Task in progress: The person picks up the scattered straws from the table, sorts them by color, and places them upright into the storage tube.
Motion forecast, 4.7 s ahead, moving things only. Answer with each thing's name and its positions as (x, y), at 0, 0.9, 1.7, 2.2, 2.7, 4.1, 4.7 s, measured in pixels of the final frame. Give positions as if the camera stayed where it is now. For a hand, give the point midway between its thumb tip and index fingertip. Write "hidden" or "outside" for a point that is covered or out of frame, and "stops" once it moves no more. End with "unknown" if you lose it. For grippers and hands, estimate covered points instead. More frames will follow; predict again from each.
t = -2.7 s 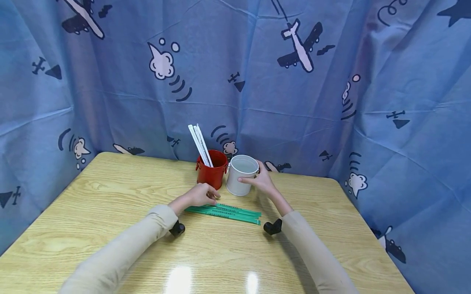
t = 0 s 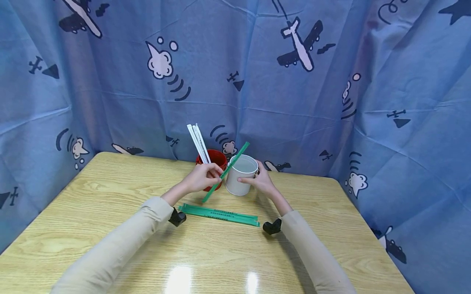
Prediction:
green wrapped straw: (225, 172) (238, 144) (244, 127) (246, 144) (247, 154) (251, 166) (251, 166)
left hand: (230, 177) (242, 150) (249, 135) (251, 148) (252, 156) (243, 165) (237, 187)

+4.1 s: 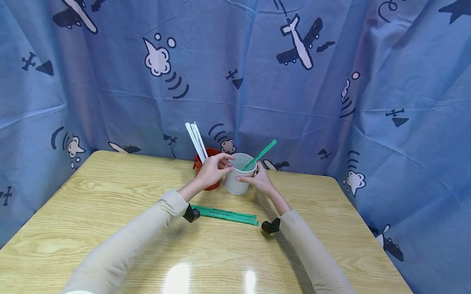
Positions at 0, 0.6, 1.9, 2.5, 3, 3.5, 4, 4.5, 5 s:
green wrapped straw: (219, 212) (219, 212) (219, 212) (219, 212) (219, 205) (223, 190) (228, 181) (237, 166) (237, 150)
left hand: (242, 164) (236, 186) (226, 208) (225, 210) (227, 204) (229, 191) (235, 182) (244, 169) (244, 152)

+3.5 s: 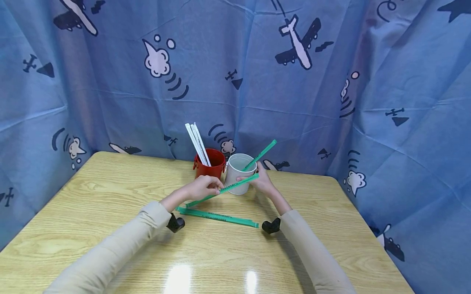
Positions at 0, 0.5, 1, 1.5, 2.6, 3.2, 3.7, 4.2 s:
green wrapped straw: (223, 190) (228, 181) (237, 167) (237, 150) (245, 140) (247, 155) (251, 169) (251, 169)
left hand: (229, 191) (235, 182) (244, 169) (243, 152) (252, 141) (255, 154) (255, 157) (250, 158)

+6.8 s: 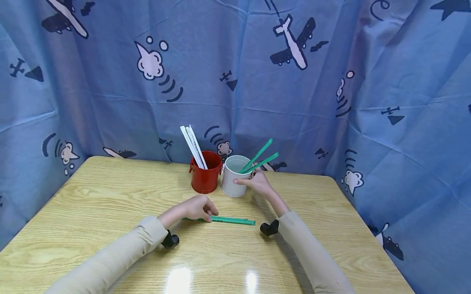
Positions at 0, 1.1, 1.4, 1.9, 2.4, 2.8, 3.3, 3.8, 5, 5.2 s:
green wrapped straw: (211, 217) (211, 210) (212, 205) (215, 188) (221, 172) (230, 159) (240, 145) (243, 134) (244, 161) (245, 162)
left hand: (222, 217) (222, 211) (223, 204) (225, 188) (232, 170) (240, 157) (249, 143) (251, 134) (253, 156) (253, 157)

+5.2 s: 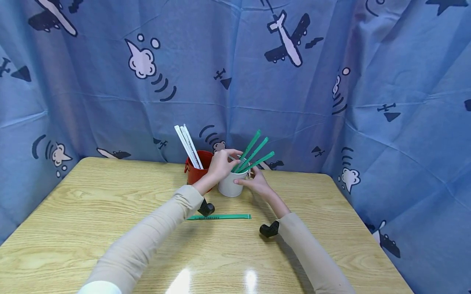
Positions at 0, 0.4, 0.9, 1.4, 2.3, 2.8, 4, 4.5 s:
left hand: (249, 156) (248, 157) (242, 161) (233, 174) (225, 199) (222, 211) (218, 216) (217, 212)

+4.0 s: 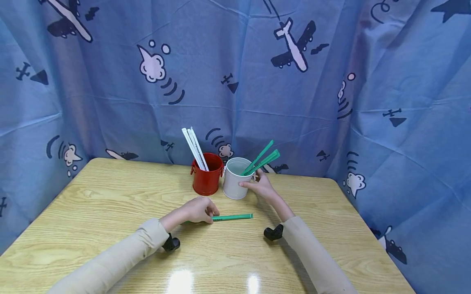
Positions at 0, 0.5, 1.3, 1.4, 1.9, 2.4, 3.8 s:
green wrapped straw: (213, 219) (214, 214) (221, 197) (223, 193) (238, 179) (246, 161) (247, 144)
left hand: (223, 218) (222, 214) (228, 199) (231, 195) (244, 182) (252, 165) (253, 148)

